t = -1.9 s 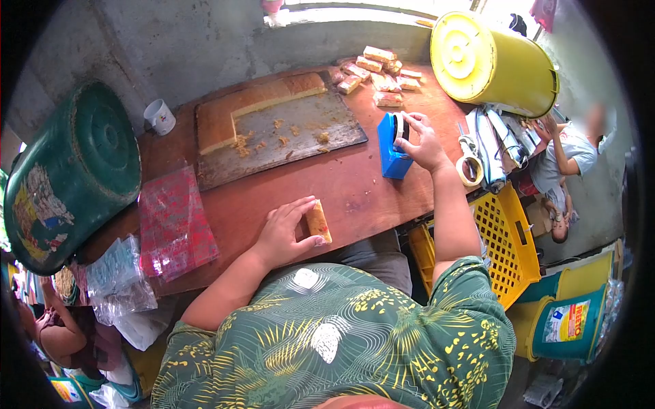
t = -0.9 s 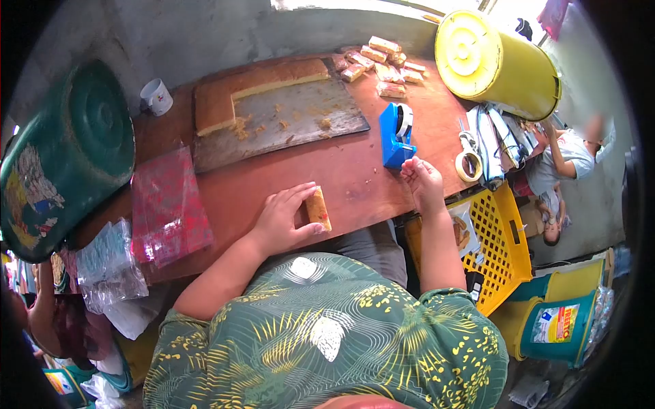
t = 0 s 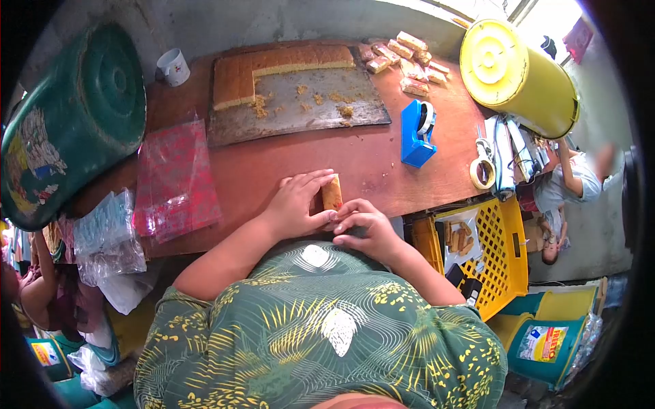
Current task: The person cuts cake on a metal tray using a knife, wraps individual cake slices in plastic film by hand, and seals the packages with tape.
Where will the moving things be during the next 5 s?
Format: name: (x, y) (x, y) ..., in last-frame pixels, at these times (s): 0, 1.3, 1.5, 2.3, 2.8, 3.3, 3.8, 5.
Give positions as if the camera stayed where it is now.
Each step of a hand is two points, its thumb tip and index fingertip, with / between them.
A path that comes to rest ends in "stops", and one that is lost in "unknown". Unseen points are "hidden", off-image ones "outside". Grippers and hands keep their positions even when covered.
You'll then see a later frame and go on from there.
plastic-wrapped cake slice: (332, 194) (343, 202) (343, 203) (382, 105) hidden hidden hidden hidden
golden cake slice: (246, 87) (246, 87) (246, 87) (246, 87) (256, 89) (266, 90) (277, 93) (402, 136)
golden cake slice: (233, 89) (233, 89) (233, 89) (233, 89) (243, 93) (253, 97) (264, 101) (269, 104)
golden cake slice: (220, 92) (220, 92) (220, 92) (220, 92) (216, 86) (223, 91) (258, 110) (256, 111)
left hand: (331, 214)/(331, 176) (330, 211)/(327, 194) (332, 212)/(331, 198) (307, 179)/(299, 157) (279, 158)/(272, 136) (278, 164)/(277, 141) (280, 163)/(277, 144) (195, 193)/(183, 194)
right hand: (339, 236)/(342, 228) (425, 155)/(430, 160) (405, 168)/(408, 173) (390, 137)/(393, 131) (214, 92)/(226, 56) (217, 100)/(227, 71) (267, 97)/(275, 67) (406, 142)/(401, 131)

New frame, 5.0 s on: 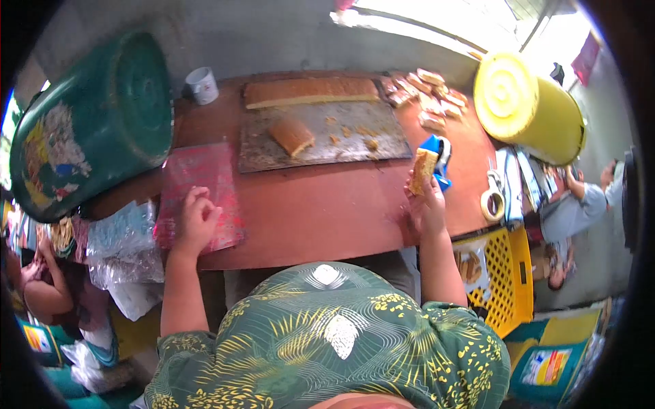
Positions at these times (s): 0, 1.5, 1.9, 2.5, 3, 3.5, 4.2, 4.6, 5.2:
golden cake slice: (423, 172) (391, 184) (378, 193) (336, 218) (345, 228) (345, 228) (347, 230) (342, 231) (341, 230)
clear plastic film with red print: hidden (222, 196) (337, 212) (328, 220) (337, 220) (350, 222) (347, 227) (343, 226) (341, 229)
left hand: (222, 213)/(210, 212) (218, 181)/(221, 173) (339, 248)/(338, 210) (312, 242)/(301, 202) (324, 182)/(316, 175) (344, 215)/(352, 195) (333, 225)/(335, 204) (312, 227)/(321, 221) (311, 229)/(303, 226)
right hand: (426, 177)/(421, 167) (392, 197)/(388, 184) (380, 207)/(383, 180) (345, 230)/(343, 201) (356, 269)/(353, 264) (366, 223)/(366, 214) (363, 229)/(368, 224) (367, 223)/(368, 221) (368, 230)/(377, 222)

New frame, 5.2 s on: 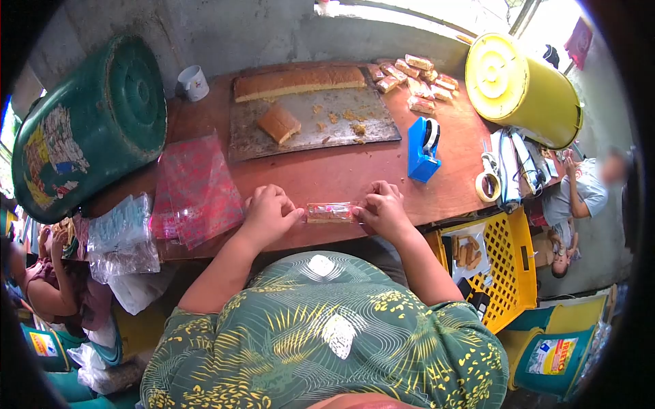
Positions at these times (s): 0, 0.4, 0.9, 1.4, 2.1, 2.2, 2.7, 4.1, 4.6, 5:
golden cake slice: (329, 213) (329, 216) (329, 211) (337, 206) (339, 210) (338, 208) (337, 207) (343, 216) (336, 213) (333, 211)
clear plastic film with red print: (329, 213) (329, 216) (329, 211) (337, 206) (339, 210) (338, 209) (337, 207) (344, 216) (336, 214) (334, 212)
left hand: (298, 213)/(291, 211) (300, 229)/(304, 221) (315, 221)/(310, 198) (329, 210)/(334, 183) (342, 230)/(339, 188) (341, 230)/(338, 189) (336, 224)/(338, 189) (336, 223)/(333, 206) (337, 226)/(333, 206) (335, 221)/(329, 201)
right hand: (357, 213)/(365, 205) (357, 227)/(351, 218) (346, 240)/(350, 213) (344, 232)/(340, 225) (429, 148)/(428, 156) (426, 154)/(430, 162) (342, 241)/(343, 237) (417, 169)/(418, 175) (326, 216)/(338, 214) (345, 228)/(357, 215)

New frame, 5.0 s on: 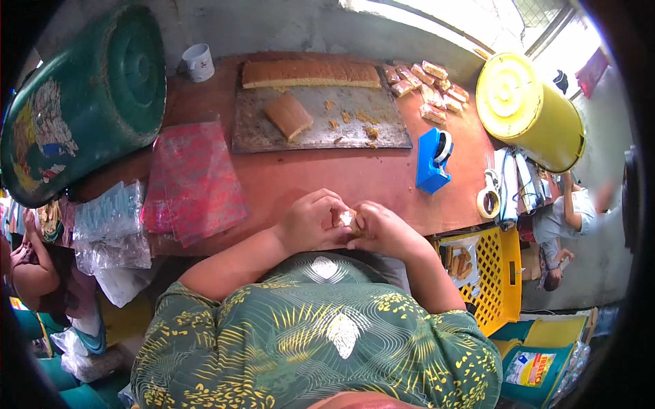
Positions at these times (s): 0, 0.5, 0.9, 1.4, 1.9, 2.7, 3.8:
golden cake slice: (295, 113) (295, 113) (289, 113) (383, 122) (412, 174) (406, 173) (296, 136)
left hand: (347, 230)/(342, 208) (305, 166)/(300, 150) (304, 169)/(300, 153) (256, 183)/(246, 165) (203, 195)/(196, 193) (199, 147)/(204, 141) (201, 173)/(207, 168)
right hand: (355, 237)/(368, 225) (319, 117)/(331, 101) (278, 112)/(296, 107) (374, 124)/(378, 116) (398, 181)/(413, 168) (396, 188)/(402, 170) (291, 150)/(300, 136)

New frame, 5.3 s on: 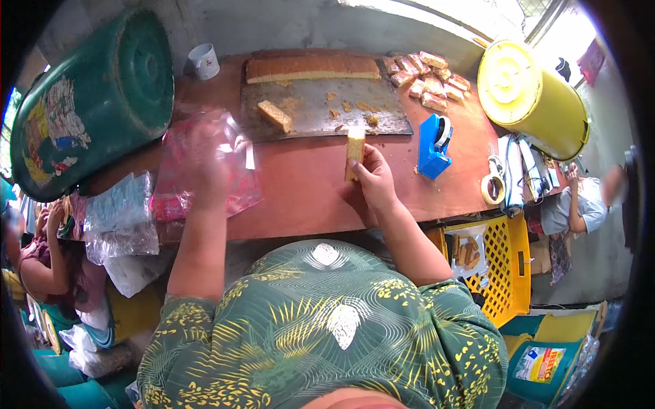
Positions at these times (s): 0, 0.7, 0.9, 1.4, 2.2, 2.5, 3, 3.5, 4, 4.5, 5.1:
golden cake slice: (354, 153) (360, 162) (325, 176) (325, 189) (334, 198) (334, 198) (336, 197) (332, 198) (332, 199) (331, 206) (343, 182)
clear plastic film with red print: (217, 162) (320, 190) (320, 190) (323, 190) (334, 192) (336, 191) (337, 195) (332, 193) (332, 199) (331, 205) (343, 182)
left hand: (216, 130)/(224, 125) (302, 208)/(299, 167) (300, 208)/(299, 167) (300, 209)/(299, 168) (325, 169)/(320, 160) (335, 192)/(341, 167) (322, 196)/(327, 169) (305, 192)/(312, 188) (301, 194)/(294, 192) (302, 200)/(300, 198) (328, 185)/(336, 168)
right hand: (358, 155)/(362, 141) (360, 180)/(360, 149) (336, 193)/(332, 158) (334, 202)/(334, 172) (356, 222)/(353, 215) (347, 195)/(349, 185) (355, 196)/(359, 191) (355, 196)/(353, 192) (365, 195)/(368, 191) (361, 208)/(357, 202) (353, 201)/(357, 174)

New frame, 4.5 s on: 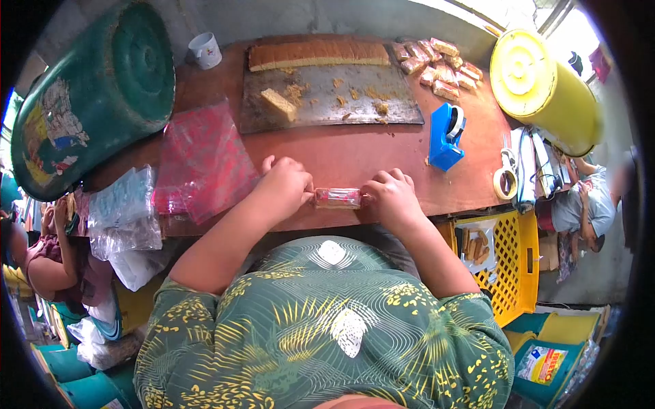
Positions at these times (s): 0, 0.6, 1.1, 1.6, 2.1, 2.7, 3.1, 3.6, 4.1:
golden cake slice: (338, 198) (350, 174) (352, 189) stops
clear plastic film with red print: (338, 198) (350, 174) (352, 189) stops
left hand: (307, 192)/(305, 190) (335, 177)/(343, 159) (349, 210)/(348, 171) (350, 210)/(349, 171) (347, 207)/(349, 171) stops
right hand: (370, 201)/(365, 194) (361, 195)/(365, 167) (451, 152)/(457, 145) (452, 159)/(455, 162) (355, 226)/(355, 220) (351, 204)/(353, 188) (351, 220)/(354, 215) (350, 207)/(356, 186) (353, 213)/(356, 199)

